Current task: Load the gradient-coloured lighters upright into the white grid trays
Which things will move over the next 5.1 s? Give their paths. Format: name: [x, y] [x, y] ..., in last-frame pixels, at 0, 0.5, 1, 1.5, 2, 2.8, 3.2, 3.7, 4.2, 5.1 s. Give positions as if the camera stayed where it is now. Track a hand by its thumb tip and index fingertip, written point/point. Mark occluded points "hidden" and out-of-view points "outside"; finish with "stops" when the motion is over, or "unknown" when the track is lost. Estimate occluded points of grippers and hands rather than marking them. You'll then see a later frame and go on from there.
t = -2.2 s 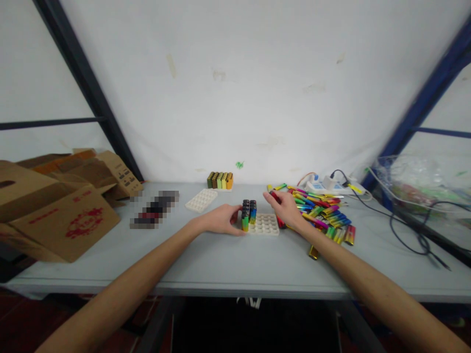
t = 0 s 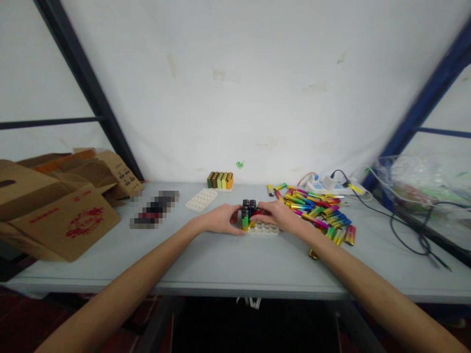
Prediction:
silver-gold gradient lighter: [270, 190] [270, 190] [270, 190] [269, 196] [262, 204] [265, 197] [266, 200] [270, 197] [273, 198] [271, 201]
right hand: [252, 219]/[257, 218] [250, 220]/[258, 222] [270, 202]/[268, 196] [266, 205]/[268, 203] [270, 204]/[263, 206] [265, 198]/[268, 200] [264, 193]/[269, 200] [270, 186]/[264, 198] [269, 193]/[275, 204] [267, 195]/[274, 207]

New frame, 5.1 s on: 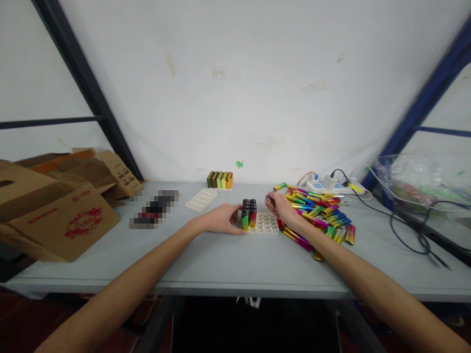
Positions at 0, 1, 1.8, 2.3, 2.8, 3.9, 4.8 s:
white grid tray with upright lighters: [260, 224] [261, 224] [261, 224] [261, 224] [261, 224] [250, 209] [253, 222]
silver-gold gradient lighter: [271, 201] [265, 206] [255, 220] [254, 221] [254, 221] [245, 208] [244, 219]
left hand: [245, 235]/[243, 219] [246, 234]/[243, 220] [246, 235]/[243, 220] [246, 235]/[243, 220] [246, 235]/[243, 219] [241, 222]/[235, 209] [238, 232]/[235, 217]
right hand: [267, 194]/[274, 207] [260, 196]/[262, 199] [253, 221]/[259, 215] [253, 221]/[259, 214] [251, 221]/[260, 218] [278, 188]/[284, 196] [273, 195]/[270, 193]

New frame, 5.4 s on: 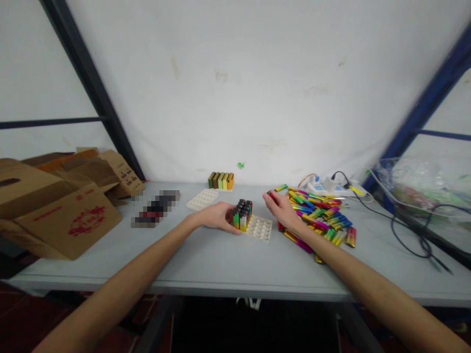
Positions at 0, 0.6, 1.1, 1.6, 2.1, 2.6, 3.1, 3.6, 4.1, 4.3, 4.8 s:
red-gold gradient lighter: [272, 198] [275, 198] [268, 198] [271, 202] [270, 201] [261, 206] [257, 209] stops
magenta-gold gradient lighter: [299, 242] [299, 242] [299, 242] [299, 242] [299, 242] [299, 242] [299, 242] [299, 242] [299, 242] [292, 233] [280, 194]
right hand: [263, 196]/[270, 205] [266, 195]/[274, 206] [262, 198]/[262, 203] [261, 201]/[271, 210] [261, 201]/[267, 209] [259, 201]/[264, 210] [255, 206]/[262, 212] [255, 212]/[258, 215] [286, 243]/[295, 236] [277, 230]/[284, 226] [274, 188]/[271, 195]

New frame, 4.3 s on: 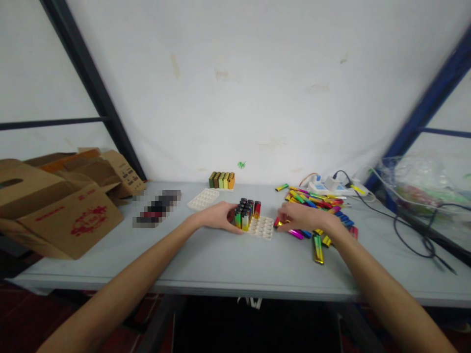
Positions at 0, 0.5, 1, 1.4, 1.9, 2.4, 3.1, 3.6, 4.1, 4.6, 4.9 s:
magenta-gold gradient lighter: [293, 232] [281, 193] [277, 199] [278, 193] [279, 196] [279, 196] [277, 199] [273, 196] [259, 214] stops
right hand: [278, 230]/[285, 225] [275, 187]/[272, 195] [269, 198]/[271, 197] [269, 195]/[274, 202] [268, 195]/[280, 205] [270, 195]/[280, 204] [271, 200]/[277, 207] [265, 196]/[270, 205] [257, 208]/[266, 213] [256, 210]/[266, 214] [254, 211]/[263, 215]

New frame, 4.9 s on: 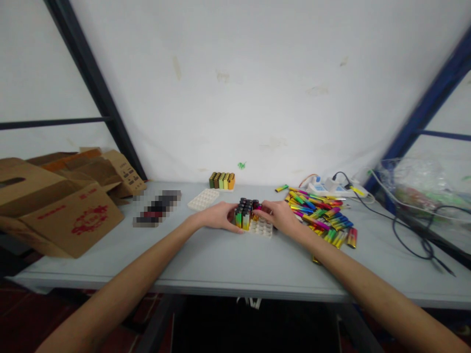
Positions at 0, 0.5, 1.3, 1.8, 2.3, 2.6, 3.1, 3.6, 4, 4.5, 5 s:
red-gold gradient lighter: [278, 222] [278, 222] [276, 196] [274, 200] [277, 199] [273, 201] [277, 199] [278, 199] [279, 204] [274, 202] [270, 205]
right hand: [254, 212]/[263, 216] [275, 211]/[276, 210] [271, 199]/[271, 197] [262, 197]/[274, 208] [266, 198]/[277, 207] [262, 199]/[274, 209] [270, 201]/[277, 208] [269, 199]/[277, 208] [271, 199]/[280, 205] [265, 202]/[275, 209] [263, 202]/[273, 212]

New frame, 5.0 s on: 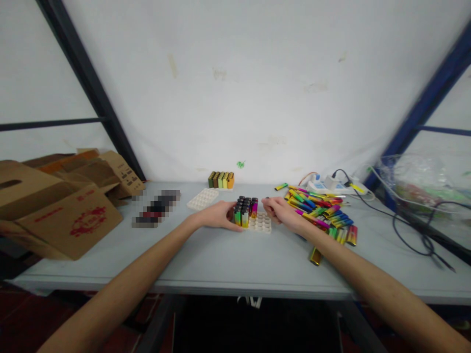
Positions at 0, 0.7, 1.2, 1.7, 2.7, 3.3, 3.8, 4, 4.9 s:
red-gold gradient lighter: [269, 204] [270, 204] [271, 202] [272, 201] [260, 210] [258, 211] [255, 212] stops
right hand: [262, 201]/[273, 211] [265, 204]/[272, 212] [260, 202]/[271, 211] [262, 201]/[272, 210] [255, 211]/[263, 212] [254, 209]/[263, 213] [252, 212]/[261, 215] [250, 215]/[257, 216] [283, 211]/[283, 207]

